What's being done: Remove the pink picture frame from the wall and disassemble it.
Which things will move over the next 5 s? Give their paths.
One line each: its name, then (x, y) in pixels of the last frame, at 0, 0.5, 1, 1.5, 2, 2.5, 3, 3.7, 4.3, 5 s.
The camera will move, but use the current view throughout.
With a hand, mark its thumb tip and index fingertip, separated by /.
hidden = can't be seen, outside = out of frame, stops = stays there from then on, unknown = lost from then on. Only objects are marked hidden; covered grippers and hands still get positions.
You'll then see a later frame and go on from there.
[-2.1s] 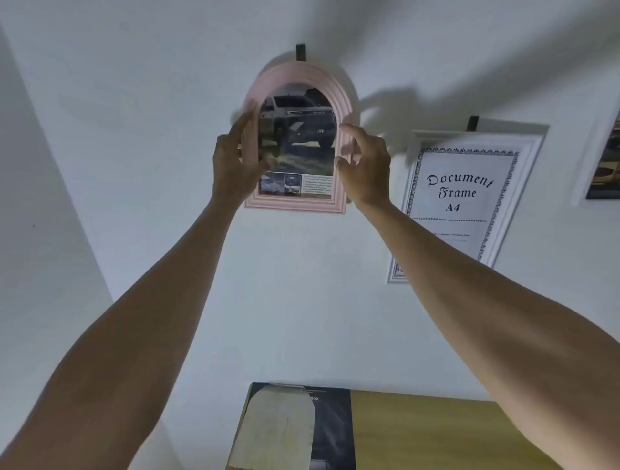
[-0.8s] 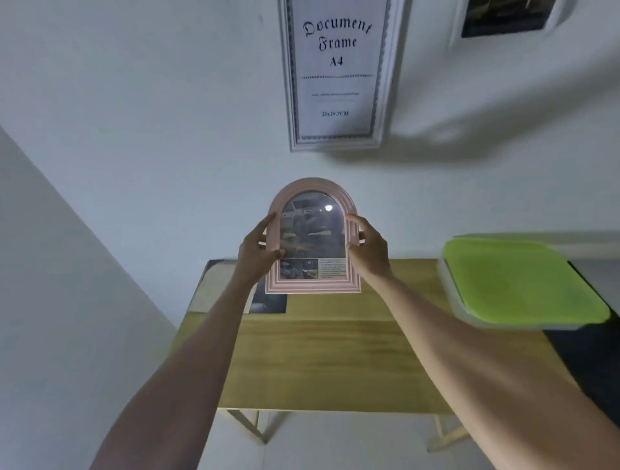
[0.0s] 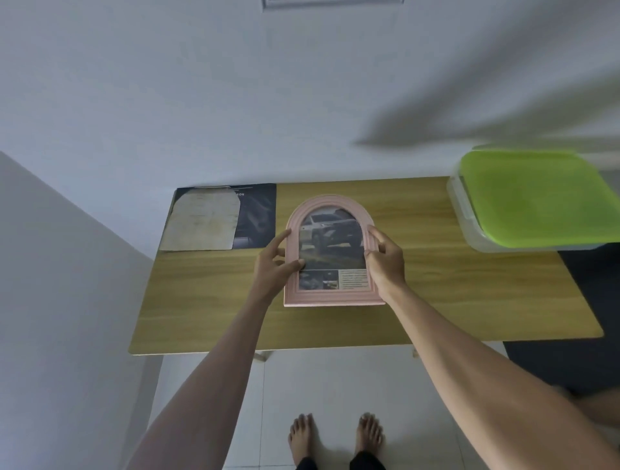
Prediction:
pink arched picture frame: (331, 252) (325, 237) (326, 222) (323, 212) (329, 255) (330, 273) stops
brown arched backing board: hidden hidden hidden (323, 213) (329, 254) (330, 271) stops
arched car brochure cutout printed on both sides: (331, 249) (327, 235) (329, 233) hidden hidden hidden hidden hidden hidden hidden
left hand: (303, 262)/(291, 232) (298, 247)/(286, 214) (304, 234)/(298, 194) (314, 203)/(296, 180) (309, 250)/(291, 225) (312, 267)/(292, 245) (319, 275)/(291, 247) (329, 294)/(293, 255) stops
right hand: (373, 259)/(371, 228) (353, 234)/(360, 215) (295, 170)/(309, 152) (364, 177)/(352, 153) (365, 233)/(364, 215) (351, 254)/(359, 234) (331, 244)/(333, 225) (318, 241)/(324, 224) (310, 238)/(325, 222) (356, 268)/(356, 258)

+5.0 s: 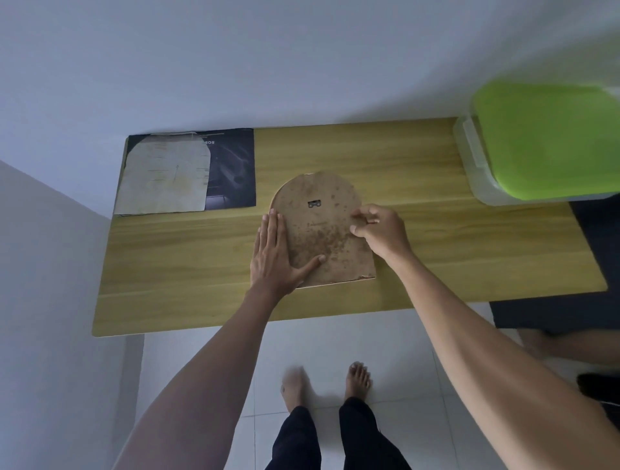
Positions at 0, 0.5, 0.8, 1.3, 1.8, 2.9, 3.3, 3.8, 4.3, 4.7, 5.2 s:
brown arched backing board: (322, 229) (337, 212) (392, 204) (417, 221) stops
arched car brochure cutout printed on both sides: hidden hidden (295, 230) (295, 230) (295, 230) (313, 221) (313, 217) (314, 213) (333, 203) (430, 239) (495, 256)
left hand: (323, 254)/(276, 213) (327, 230)/(296, 199) (374, 214)/(349, 184) (401, 228)/(374, 206) (394, 225)/(380, 219) (318, 249)/(287, 224) (318, 250)/(287, 225) (314, 243)/(287, 219) (305, 223)/(298, 195) (416, 250)/(410, 220) (502, 269)/(485, 241)
right hand: (352, 229)/(352, 216) (376, 215)/(372, 190) (427, 212)/(436, 182) (448, 223)/(459, 199) (441, 225)/(451, 207) (338, 239)/(339, 219) (341, 237)/(338, 218) (342, 235)/(336, 206) (369, 225)/(378, 187) (493, 267)/(491, 231) (571, 278)/(563, 246)

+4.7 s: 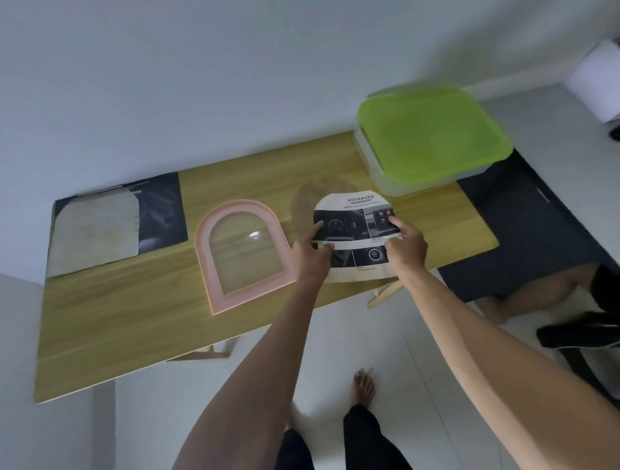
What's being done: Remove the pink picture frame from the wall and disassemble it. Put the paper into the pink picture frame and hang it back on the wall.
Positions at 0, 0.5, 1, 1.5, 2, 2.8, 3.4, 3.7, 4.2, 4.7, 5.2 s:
arched car brochure cutout printed on both sides: (355, 235) (416, 238) (416, 232) (436, 229) stops
arched black truck picture with white back: (95, 231) (95, 231) (95, 231) (95, 231) (95, 231) (93, 232) (71, 232) (54, 229) (128, 224) (207, 253) (200, 258)
left hand: (330, 246)/(321, 222) (410, 247)/(393, 226) (409, 242)/(402, 227) (369, 224)/(361, 213) (162, 231)/(149, 225) (75, 257)/(52, 253) (68, 259)/(51, 251) (50, 261)/(44, 247) (141, 249)/(128, 228) (220, 277)/(203, 259) (222, 282)/(205, 268)
right hand: (397, 247)/(390, 217) (466, 241)/(456, 217) (464, 234)/(460, 209) (419, 220)/(414, 206) (240, 221)/(231, 205) (119, 243)/(128, 222) (122, 239)/(114, 218) (123, 235)/(112, 212) (217, 228)/(207, 202) (287, 257)/(277, 231) (281, 262)/(275, 241)

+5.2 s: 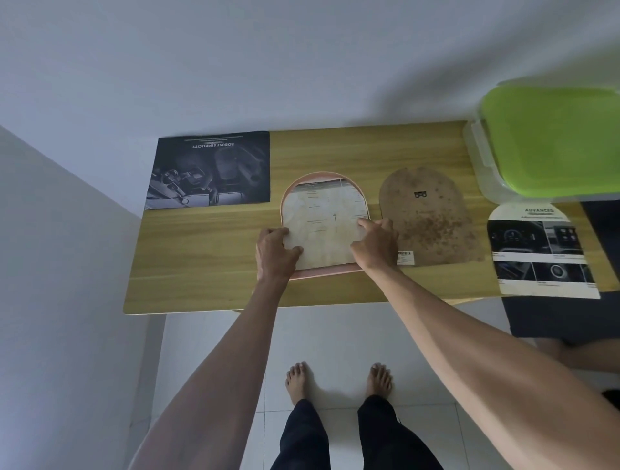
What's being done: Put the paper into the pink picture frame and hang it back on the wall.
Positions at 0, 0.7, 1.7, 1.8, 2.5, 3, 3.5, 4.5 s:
brown arched backing board: (426, 217) (423, 219) (368, 200) (348, 207) (325, 227) (325, 222) (326, 223) (329, 215)
arched black truck picture with white back: (325, 224) (431, 197) (431, 197) (431, 197) hidden hidden hidden hidden
left hand: (299, 250)/(285, 232) (409, 222)/(389, 203) (355, 198)/(331, 178) (333, 207)/(308, 187) (306, 231)/(289, 218) (309, 228)/(288, 208) (309, 253)/(289, 210) (302, 255)/(289, 220)
right hand: (362, 245)/(358, 223) (459, 225)/(460, 202) (396, 206)/(407, 179) (374, 212)/(384, 185) (354, 234)/(356, 208) (346, 241)/(358, 204) (350, 255)/(357, 206) (362, 223)/(364, 188)

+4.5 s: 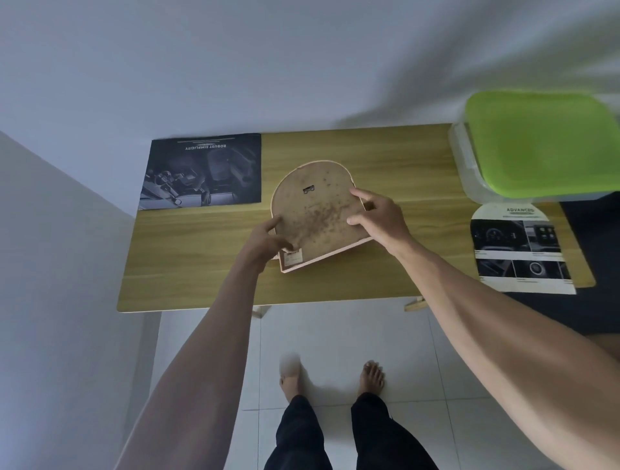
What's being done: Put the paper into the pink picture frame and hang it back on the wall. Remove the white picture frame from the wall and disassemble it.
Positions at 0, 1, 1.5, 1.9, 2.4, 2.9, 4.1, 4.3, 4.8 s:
pink arched picture frame: (318, 215) (290, 143) (271, 112) outside hidden hidden outside outside outside
arched black truck picture with white back: hidden (287, 138) (263, 107) outside hidden hidden outside outside outside
left hand: (291, 254)/(280, 219) (264, 153)/(246, 116) (208, 139)/(204, 79) outside unknown
right hand: (349, 222)/(351, 189) (316, 144)/(328, 117) (330, 114)/(325, 80) outside unknown

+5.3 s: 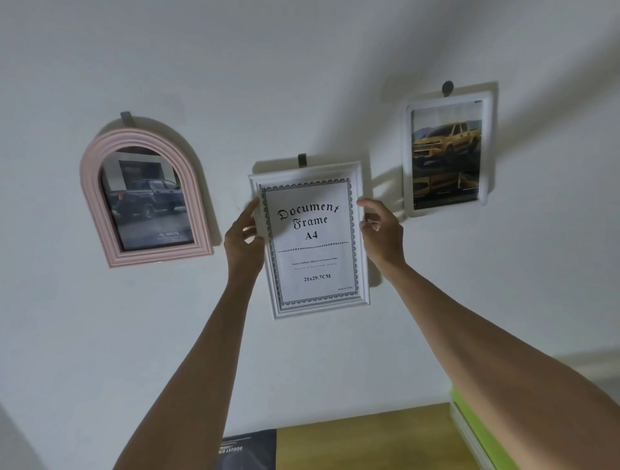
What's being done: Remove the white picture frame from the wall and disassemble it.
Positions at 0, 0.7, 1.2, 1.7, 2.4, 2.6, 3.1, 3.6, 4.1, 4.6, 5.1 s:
white A4 document frame: (312, 240) (331, 408) outside outside outside outside (348, 460) outside outside outside outside
left hand: (258, 247)/(258, 201) (269, 401)/(272, 357) outside outside outside outside (314, 464)/(300, 434) outside outside outside outside
right hand: (367, 225)/(358, 205) (380, 373)/(371, 354) outside outside (318, 437)/(324, 398) (334, 427)/(337, 387) (388, 412)/(378, 371) outside/(389, 455) outside outside outside

